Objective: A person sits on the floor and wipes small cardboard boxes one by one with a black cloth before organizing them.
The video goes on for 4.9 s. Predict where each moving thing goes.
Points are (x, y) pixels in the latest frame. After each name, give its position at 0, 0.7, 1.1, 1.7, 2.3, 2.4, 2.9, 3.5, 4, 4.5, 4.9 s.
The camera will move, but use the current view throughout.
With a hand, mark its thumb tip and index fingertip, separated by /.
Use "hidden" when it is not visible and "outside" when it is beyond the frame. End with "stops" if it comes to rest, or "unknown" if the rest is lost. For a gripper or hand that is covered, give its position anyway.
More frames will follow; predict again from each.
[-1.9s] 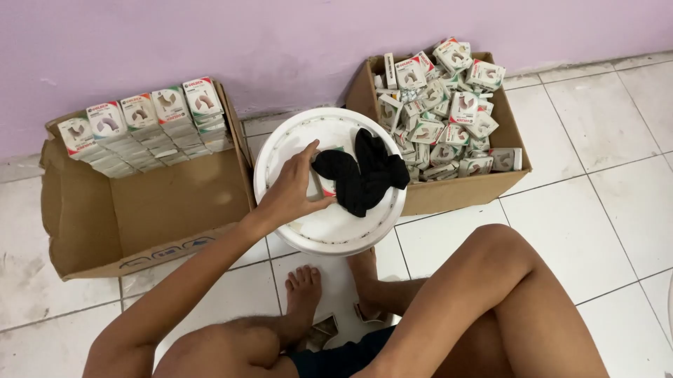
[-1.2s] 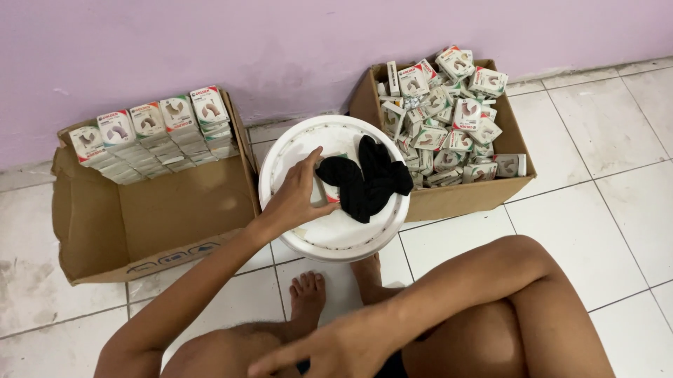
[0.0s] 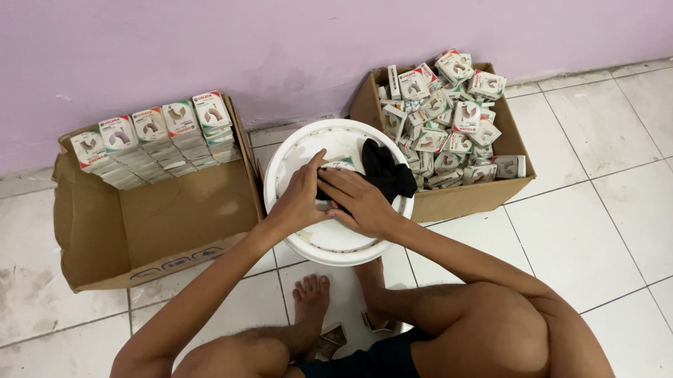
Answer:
right hand: (324, 211)/(315, 184) (323, 212)/(331, 164) (327, 208)/(332, 163) (328, 200)/(342, 155) (326, 205)/(335, 160) (322, 220)/(320, 175) (323, 221)/(316, 182) (331, 200)/(339, 158) (328, 202)/(337, 159) (325, 212)/(324, 172) (339, 190)/(347, 153)

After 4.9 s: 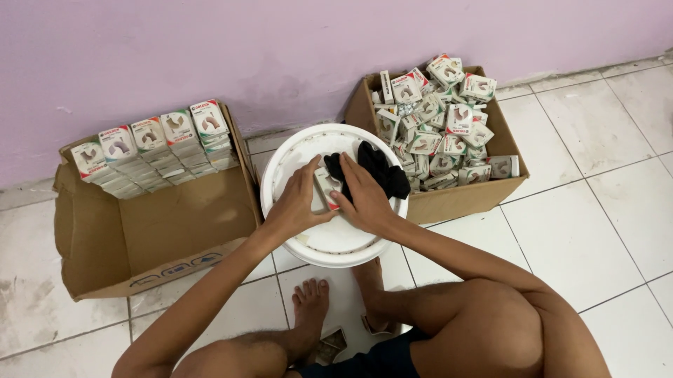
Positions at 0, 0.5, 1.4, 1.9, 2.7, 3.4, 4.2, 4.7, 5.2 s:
small white printed box: (331, 188) (322, 179) (316, 202) (319, 201) (320, 199) (319, 191) (320, 198) stops
left hand: (333, 215)/(319, 158) (317, 190)/(315, 160) (307, 183)/(313, 168) (319, 230)/(322, 165) stops
right hand: (333, 192)/(340, 156) (356, 193)/(347, 170) (332, 207)/(317, 187) (318, 218)/(317, 175) (315, 230)/(306, 197) (321, 243)/(304, 215) (315, 225)/(308, 187) (299, 234)/(300, 203) (306, 228)/(304, 199)

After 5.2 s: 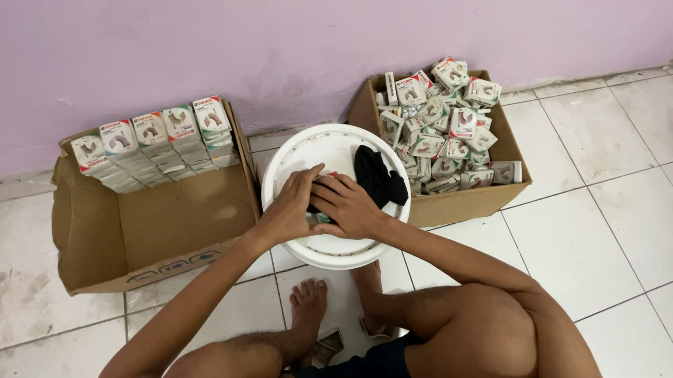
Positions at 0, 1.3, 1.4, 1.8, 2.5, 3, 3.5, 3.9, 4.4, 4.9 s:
right hand: (308, 230)/(306, 200) (316, 230)/(311, 198) (315, 230)/(305, 201) (318, 232)/(312, 214) (321, 236)/(309, 215) (322, 233)/(310, 218) (321, 234)/(309, 219) (320, 243)/(307, 223) (318, 227)/(317, 182) (323, 209)/(341, 169)

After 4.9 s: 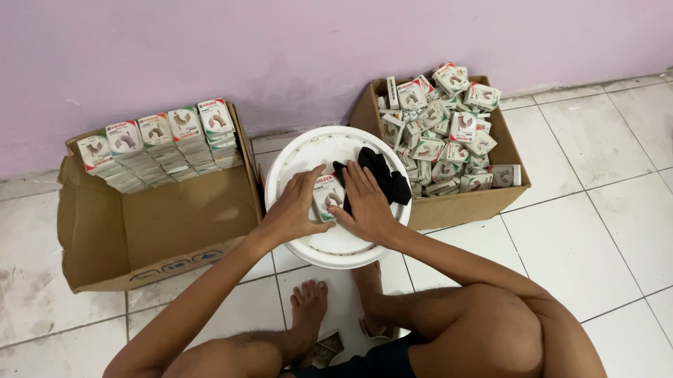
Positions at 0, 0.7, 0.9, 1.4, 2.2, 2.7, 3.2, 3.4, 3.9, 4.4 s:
small white printed box: (328, 198) (325, 198) (328, 203) (321, 190) (324, 185) (328, 186) (326, 181) (326, 181) (324, 186) (323, 186)
left hand: (330, 228)/(324, 167) (328, 226)/(325, 171) (329, 231)/(332, 178) (334, 224)/(324, 166) (324, 205)/(315, 167) (322, 206)/(319, 170) (321, 208)/(317, 172) (323, 208)/(316, 174) (324, 212)/(317, 177) (321, 215)/(316, 175)
right hand: (325, 209)/(342, 169) (337, 199)/(342, 194) (332, 202)/(341, 183) (333, 203)/(344, 189) (332, 202)/(343, 189) (333, 202)/(347, 167) (339, 193)/(347, 175) (344, 189)/(351, 164) (340, 191)/(340, 183) (327, 212)/(336, 179)

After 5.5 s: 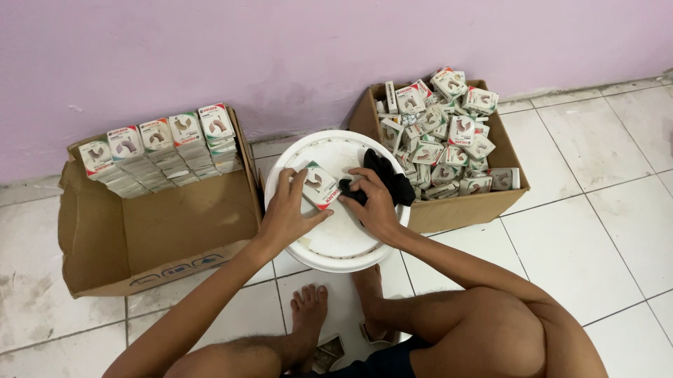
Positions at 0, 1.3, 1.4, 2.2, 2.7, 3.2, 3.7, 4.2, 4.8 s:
small white printed box: (319, 185) (319, 188) (320, 190) (323, 192) (321, 194) (325, 196) (327, 199) (329, 212) (330, 211)
black cloth: (384, 181) (384, 181) (384, 181) (383, 181) (385, 181) (369, 192) (368, 192) (373, 193) (378, 193)
left hand: (328, 214)/(307, 172) (315, 196)/(304, 179) (316, 195)/(307, 178) (321, 208)/(312, 182) (324, 220)/(310, 188) (324, 234)/(318, 182) (328, 234)/(318, 176) (335, 236)/(321, 179) (337, 231)/(314, 173)
right hand: (340, 196)/(351, 193) (334, 204)/(345, 189) (332, 207)/(341, 184) (340, 198)/(340, 190) (346, 189)/(347, 196) (318, 237)/(310, 212) (321, 243)/(305, 216) (320, 238)/(306, 206) (317, 235)/(319, 189)

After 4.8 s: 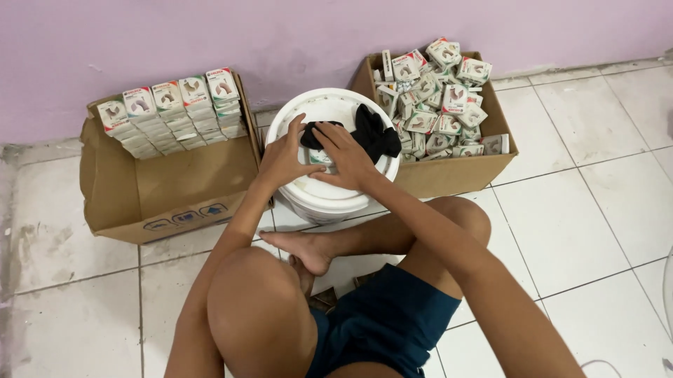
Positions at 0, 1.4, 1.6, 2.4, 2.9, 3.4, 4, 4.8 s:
small white printed box: (320, 150) (317, 146) (318, 145) (318, 141) (318, 141) (321, 131) stops
left hand: (326, 169)/(306, 115) (324, 174)/(310, 116) (327, 160)/(307, 108) (322, 156)/(302, 104) stops
right hand: (309, 175)/(311, 131) (320, 147)/(309, 129) (318, 146)/(308, 127) (313, 150)/(309, 127) (315, 150)/(309, 126) (313, 154)/(306, 133) stops

